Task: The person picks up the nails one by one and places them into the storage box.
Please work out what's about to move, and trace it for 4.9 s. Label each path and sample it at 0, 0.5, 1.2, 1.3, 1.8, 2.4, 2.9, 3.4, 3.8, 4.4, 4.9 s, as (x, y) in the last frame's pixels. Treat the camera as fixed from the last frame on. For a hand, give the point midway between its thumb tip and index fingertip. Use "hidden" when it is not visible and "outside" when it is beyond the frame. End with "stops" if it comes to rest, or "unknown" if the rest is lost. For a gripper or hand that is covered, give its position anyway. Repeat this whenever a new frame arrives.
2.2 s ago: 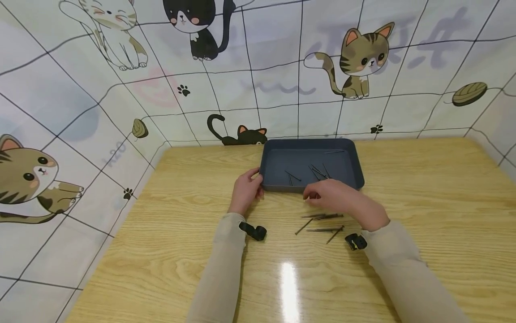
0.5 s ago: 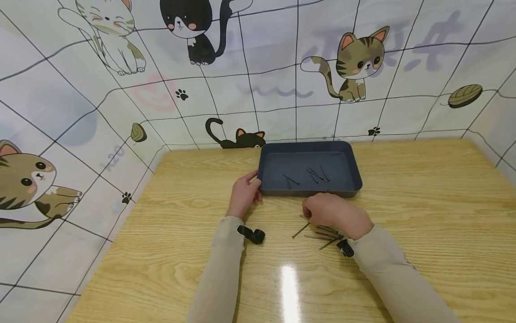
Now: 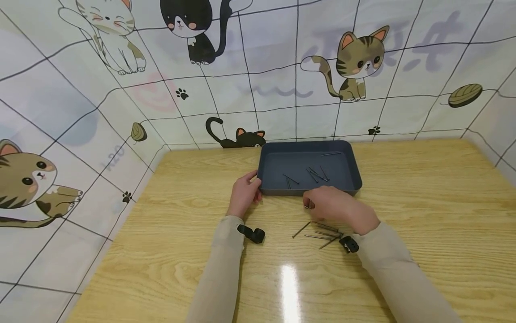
thin metal nail: (310, 205) (309, 195) (311, 179) (312, 176) (319, 173) (328, 167) (328, 171) (329, 172) (327, 174) stops
right hand: (311, 212) (311, 199) (316, 181) (317, 177) (325, 171) (333, 167) (333, 174) (333, 177) (330, 183) stops

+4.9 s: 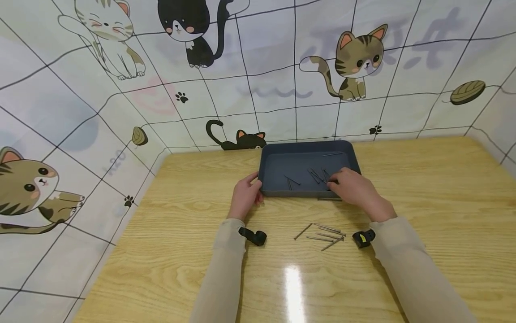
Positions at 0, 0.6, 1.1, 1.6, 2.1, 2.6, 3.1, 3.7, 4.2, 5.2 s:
thin metal nail: (303, 231) (303, 231) (303, 231) (303, 231) (303, 231) (303, 231) (302, 232) (299, 229) (297, 223) (299, 185)
right hand: (332, 184) (332, 184) (328, 183) (318, 185) (305, 199) (302, 222) (306, 228) (305, 229) (303, 225) (305, 190)

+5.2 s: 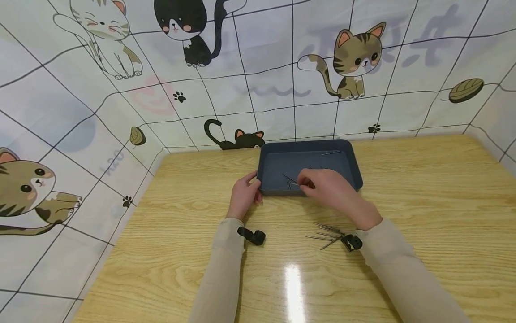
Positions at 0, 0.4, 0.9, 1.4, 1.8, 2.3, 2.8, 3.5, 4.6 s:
thin metal nail: (298, 184) (318, 173) (326, 177) (325, 181) (325, 184) (325, 185) (325, 186) (330, 187) (330, 187)
right hand: (303, 189) (322, 175) (330, 175) (329, 180) (329, 183) (330, 183) (331, 182) (327, 180) (320, 204)

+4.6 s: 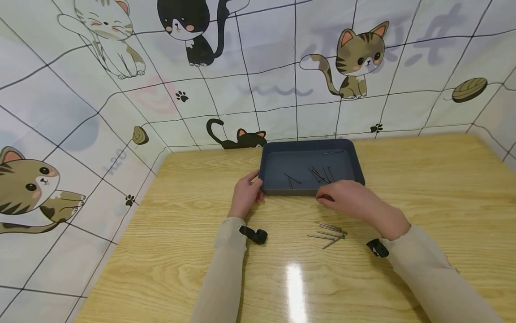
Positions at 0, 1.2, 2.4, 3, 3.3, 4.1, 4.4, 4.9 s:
thin metal nail: (328, 225) (327, 225) (316, 216) (314, 198) (312, 187) (307, 162) (304, 163) (308, 169)
right hand: (322, 203) (334, 228) (323, 220) (318, 204) (322, 193) (316, 166) stops

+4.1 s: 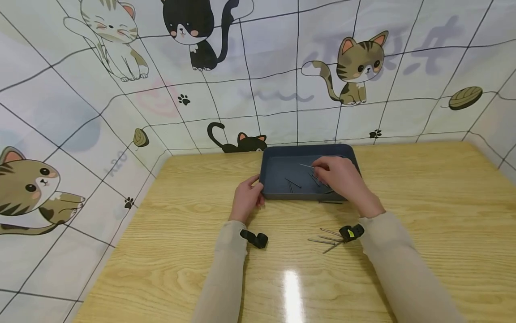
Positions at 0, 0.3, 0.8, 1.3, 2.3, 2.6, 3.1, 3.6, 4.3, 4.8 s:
thin metal nail: (308, 166) (304, 167) (309, 173) stops
right hand: (317, 170) (312, 169) (315, 172) (316, 174) (313, 184) (313, 182) (307, 179) (316, 189) (325, 211) (335, 226)

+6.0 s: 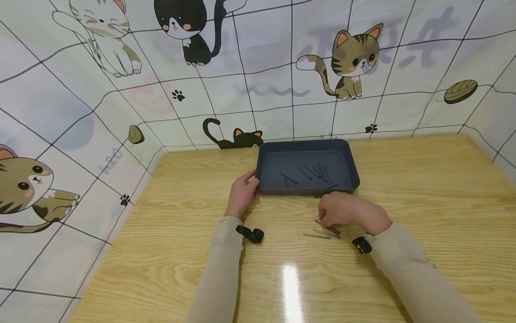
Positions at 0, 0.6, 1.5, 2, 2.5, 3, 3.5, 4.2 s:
thin metal nail: (327, 227) (326, 225) (326, 221) (326, 221) (321, 214) (311, 195) (305, 177) (291, 168)
right hand: (331, 225) (326, 221) (324, 219) (324, 217) (319, 212) (310, 192) (307, 174) (298, 169)

